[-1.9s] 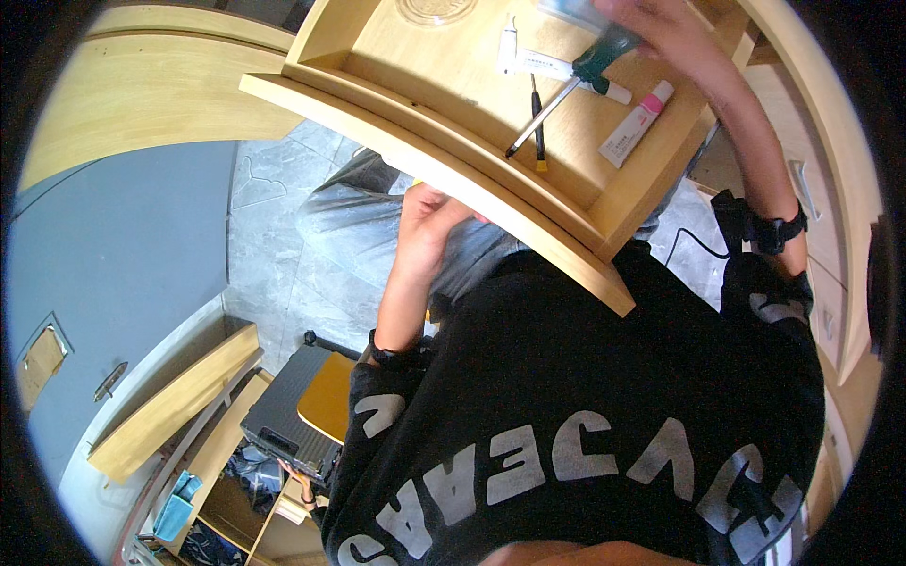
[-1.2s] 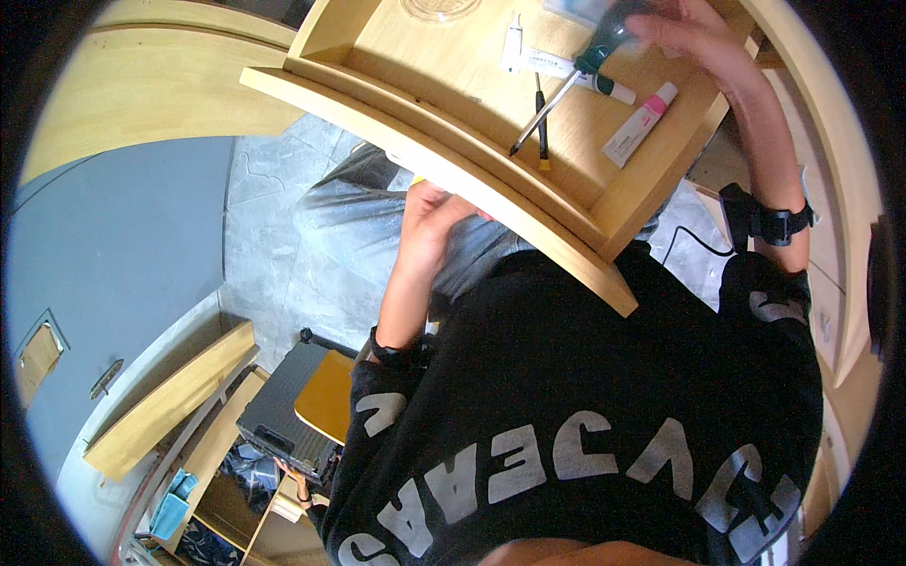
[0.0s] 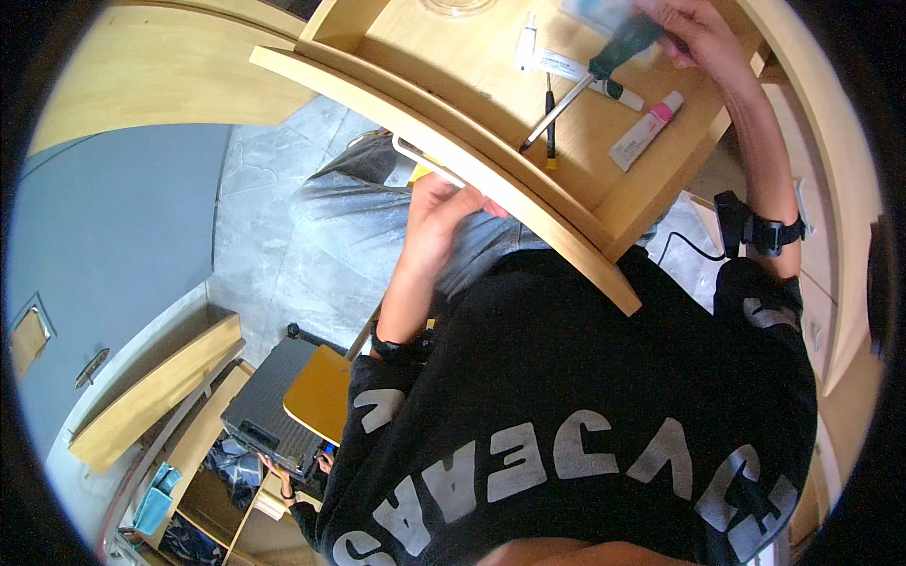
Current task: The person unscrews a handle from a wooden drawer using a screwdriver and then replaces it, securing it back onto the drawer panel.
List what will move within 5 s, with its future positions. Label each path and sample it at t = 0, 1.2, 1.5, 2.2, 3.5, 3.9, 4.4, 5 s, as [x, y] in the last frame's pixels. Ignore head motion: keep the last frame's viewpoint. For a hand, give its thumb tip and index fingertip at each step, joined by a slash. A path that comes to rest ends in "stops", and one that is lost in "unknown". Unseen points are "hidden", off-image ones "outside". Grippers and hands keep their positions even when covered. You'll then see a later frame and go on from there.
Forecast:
right hand: [639, 1]/[640, 25] [635, 12]/[635, 27] [632, 14]/[623, 15] [624, 19]/[616, 24] [630, 14]/[624, 17] [650, 34]/[629, 20] [634, 33]/[616, 17] [621, 13]/[612, 21]

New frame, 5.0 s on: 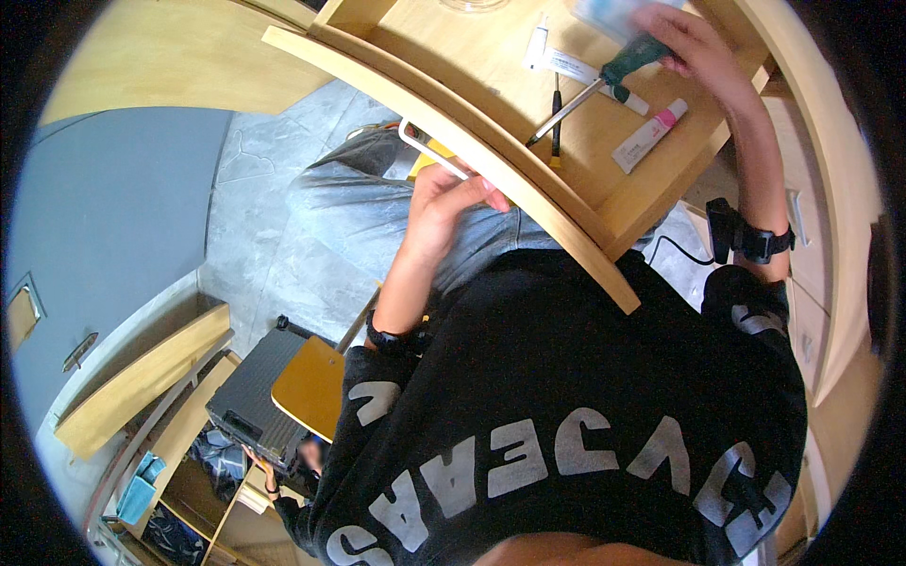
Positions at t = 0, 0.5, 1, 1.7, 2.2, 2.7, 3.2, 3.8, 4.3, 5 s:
silver U-shaped drawer handle: [430, 153] [440, 149] [434, 151] [432, 152] [437, 150] [433, 154] [433, 153] [433, 152] [436, 152] [451, 148]
left hand: [484, 175]/[498, 174] [490, 174]/[505, 173] [488, 176]/[503, 175] [484, 178]/[501, 175] [484, 176]/[502, 175] [484, 179]/[500, 177] [484, 176]/[500, 177] [487, 176]/[503, 173] [492, 178]/[508, 179] [503, 176]/[516, 184]
right hand: [637, 21]/[627, 28] [679, 19]/[668, 34] [662, 31]/[644, 16] [653, 39]/[631, 7] [663, 12]/[641, 17] [659, 13]/[638, 13] [665, 9]/[643, 2] [656, 23]/outside [656, 11]/[646, 37] [675, 15]/[651, 14]

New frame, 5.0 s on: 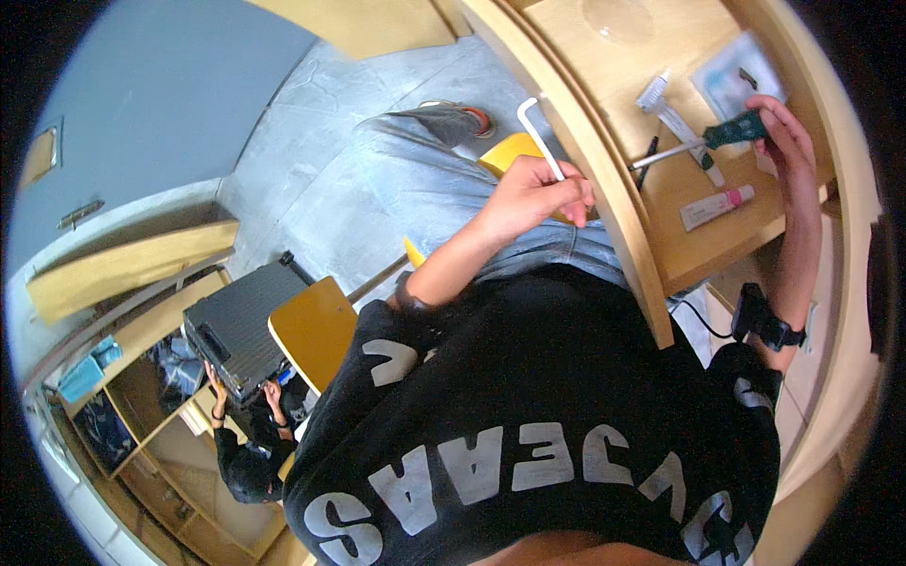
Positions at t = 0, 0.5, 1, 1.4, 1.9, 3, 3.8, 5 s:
green-handled screwdriver: [702, 141] [701, 141] [712, 90] [703, 87] hidden [685, 110] stops
silver U-shaped drawer handle: [542, 146] [542, 142] [510, 163] [559, 142] [573, 129] hidden [492, 130] [478, 141]
left hand: [580, 188]/[588, 200] [580, 180]/[585, 195] [559, 182]/[575, 185] [606, 174]/[603, 180] [627, 175]/[612, 182] [547, 127]/[571, 130] [534, 126]/[536, 98] [517, 132]/[530, 108]
right hand: [768, 110]/[747, 100] [751, 126]/[740, 93] [774, 94]/[762, 84] [745, 93]/[739, 68] [668, 143]/[665, 147] [658, 152]/[637, 135] [648, 161]/[647, 166] [581, 74]/[605, 102]

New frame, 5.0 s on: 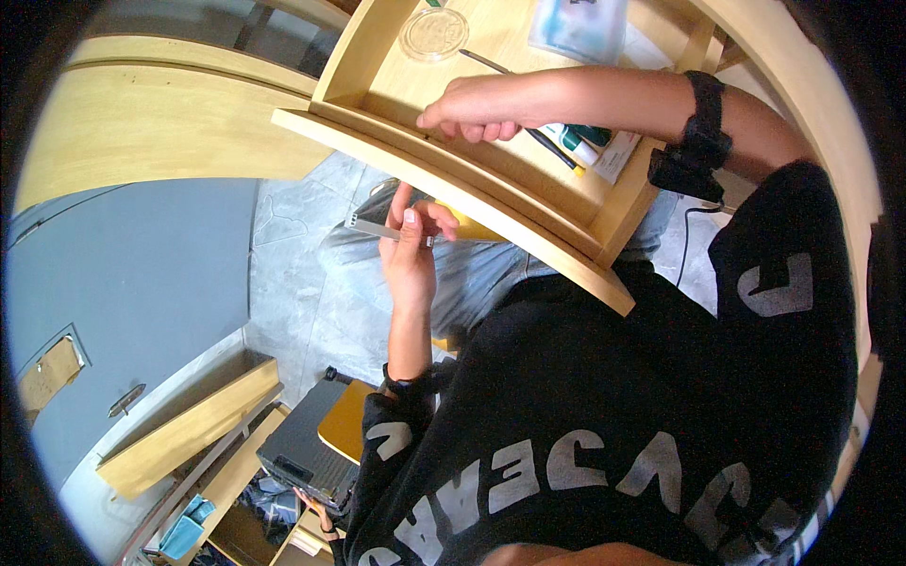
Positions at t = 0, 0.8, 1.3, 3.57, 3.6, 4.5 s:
silver U-shaped drawer handle: [385, 231] [445, 132] [506, 47] [412, 269] [412, 269] [317, 322]
long metal screw: hidden hidden hidden [403, 219] [405, 218] [291, 263]
long metal screw: hidden hidden hidden [466, 202] [465, 201] [313, 223]
wooden drawer: [510, 113] [510, 113] [516, 61] [545, 47] stops
left hand: [405, 208]/[414, 176] [460, 175]/[473, 146] [529, 103]/[550, 76] [392, 231]/[393, 213] [392, 230]/[394, 212] [283, 267]/[292, 257]
right hand: [428, 123]/[461, 132] outside/[511, 5] outside [418, 218]/[441, 218] [417, 216]/[441, 216] [279, 253]/[283, 242]

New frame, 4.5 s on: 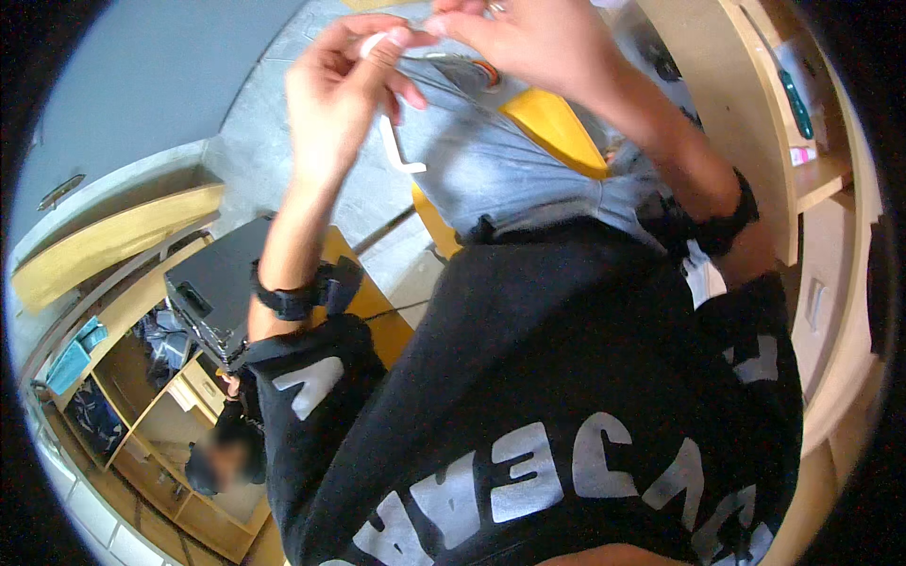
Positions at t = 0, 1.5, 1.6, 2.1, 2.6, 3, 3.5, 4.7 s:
silver U-shaped drawer handle: [385, 125] [386, 150] [385, 152] [384, 153] [384, 153] [384, 152] [394, 152] [413, 55]
long metal screw: [419, 30] [409, 71] [412, 74] [409, 76] [402, 73] [399, 71] [399, 83] outside
long metal screw: [495, 8] [505, 71] [504, 71] [500, 71] [496, 72] [493, 72] [491, 84] hidden
left hand: [400, 29]/[410, 30] [383, 91]/[398, 69] [384, 92]/[399, 70] [384, 95]/[397, 72] [381, 92]/[395, 69] [383, 93]/[391, 70] [382, 96]/[388, 82] [416, 118]/[429, 88]
right hand: [419, 7]/[428, 3] [444, 75]/[463, 64] [444, 79]/[466, 68] [438, 74]/[467, 70] [429, 70]/[447, 61] [420, 73]/[457, 71] [426, 94]/[454, 79] outside/[514, 14]

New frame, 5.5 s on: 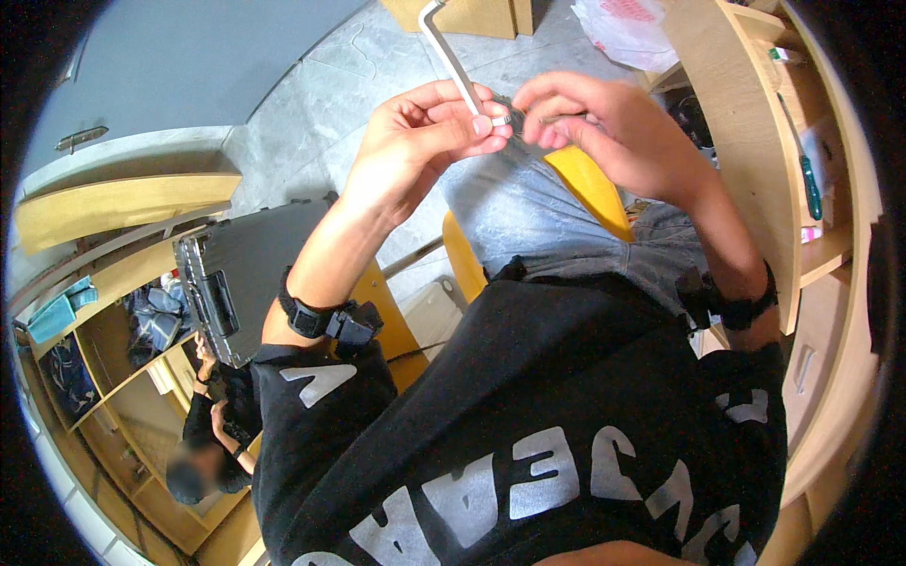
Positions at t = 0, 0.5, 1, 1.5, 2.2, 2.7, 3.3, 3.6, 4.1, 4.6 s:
silver U-shaped drawer handle: [453, 65] [433, 64] [439, 64] [440, 63] [450, 67] [452, 70] [456, 70] [458, 66] [496, 84] [505, 97]
long metal screw: outside outside hidden hidden hidden hidden hidden hidden [560, 31] [569, 43]
long metal screw: hidden [517, 117] [518, 116] [518, 119] [522, 129] [524, 131] [521, 130] [520, 129] [536, 161] [543, 177]
left hand: [480, 122]/[491, 98] [481, 123]/[479, 88] [483, 126]/[482, 93] [486, 128]/[484, 92] [488, 135]/[489, 99] [490, 137]/[492, 103] [494, 143]/[494, 105] [487, 133]/[490, 105] [497, 154]/[505, 119] [502, 166]/[516, 133]
right hand: [564, 128]/[536, 117] [541, 112]/[532, 91] [536, 107]/[533, 83] [534, 116]/[505, 85] [541, 120]/[505, 79] [543, 126]/[510, 86] [541, 127]/[510, 92] [538, 125]/[514, 95] [576, 65]/[586, 57] [597, 49]/[590, 62]

